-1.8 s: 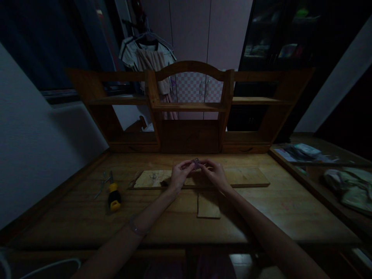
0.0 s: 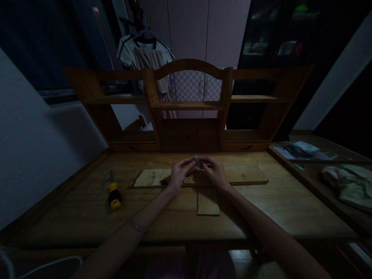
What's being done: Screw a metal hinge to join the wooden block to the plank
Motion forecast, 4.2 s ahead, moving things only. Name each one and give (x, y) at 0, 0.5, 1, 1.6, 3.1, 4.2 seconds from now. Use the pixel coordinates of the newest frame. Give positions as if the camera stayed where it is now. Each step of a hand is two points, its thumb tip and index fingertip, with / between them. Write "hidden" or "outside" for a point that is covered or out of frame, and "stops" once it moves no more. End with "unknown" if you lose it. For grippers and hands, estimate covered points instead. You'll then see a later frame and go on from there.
small metal hinge: (196, 161) (194, 161) (193, 160) (193, 161) (207, 184) (205, 182)
left hand: (196, 163)/(194, 160) (195, 163)/(192, 161) (193, 162)/(192, 159) (193, 162)/(192, 159) (201, 167)/(200, 167) (205, 178)/(203, 176)
right hand: (201, 163)/(198, 160) (199, 165)/(197, 161) (198, 167)/(193, 161) (200, 165)/(195, 164) (210, 178)/(211, 178) (210, 181)/(208, 180)

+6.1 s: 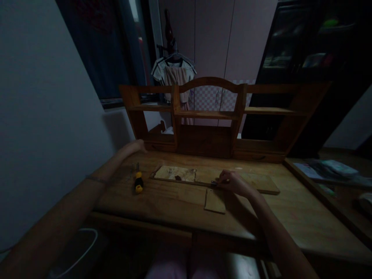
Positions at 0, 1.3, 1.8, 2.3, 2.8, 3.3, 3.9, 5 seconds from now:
yellow and black screwdriver: (138, 181) (138, 181) (137, 178) (174, 135) (231, 139) (220, 149) (220, 150) (217, 149)
right hand: (219, 185)/(219, 186) (221, 173)/(219, 172) (131, 188)/(140, 177) (174, 137)/(176, 133) (227, 140)/(233, 135) (218, 148)/(224, 146) (218, 149)/(224, 146) (214, 143)/(214, 141)

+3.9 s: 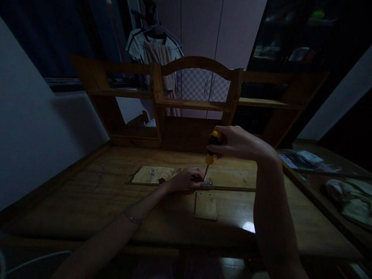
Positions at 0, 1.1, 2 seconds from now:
right hand: (210, 148)/(218, 145) (206, 141)/(206, 139) (205, 143)/(207, 138)

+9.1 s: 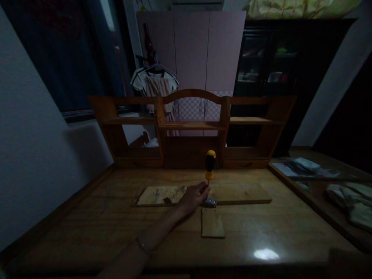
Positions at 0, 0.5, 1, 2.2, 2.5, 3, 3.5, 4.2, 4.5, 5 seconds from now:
left hand: (210, 189)/(207, 193) (210, 189)/(207, 193) (209, 189)/(206, 193) (210, 203)/(207, 196) stops

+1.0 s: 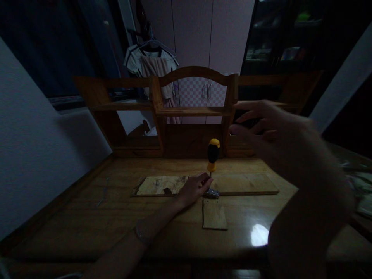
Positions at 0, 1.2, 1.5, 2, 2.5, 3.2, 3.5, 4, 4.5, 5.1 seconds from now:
left hand: (212, 181)/(209, 185) (213, 196)/(209, 188) stops
right hand: (227, 139)/(227, 119) (206, 152)/(209, 145) (209, 150)/(213, 145) (207, 153)/(209, 146) (208, 155)/(209, 149) (209, 154)/(208, 149) (210, 154)/(209, 150) (216, 155)/(208, 150) (217, 155)/(208, 149) (210, 153)/(213, 148)

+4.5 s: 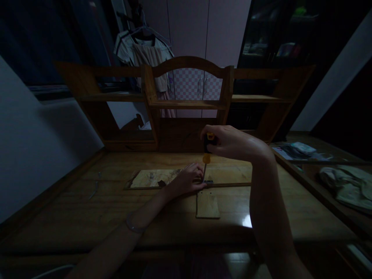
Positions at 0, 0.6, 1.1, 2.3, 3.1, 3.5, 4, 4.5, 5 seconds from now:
right hand: (211, 146)/(203, 140) (205, 144)/(208, 139) stops

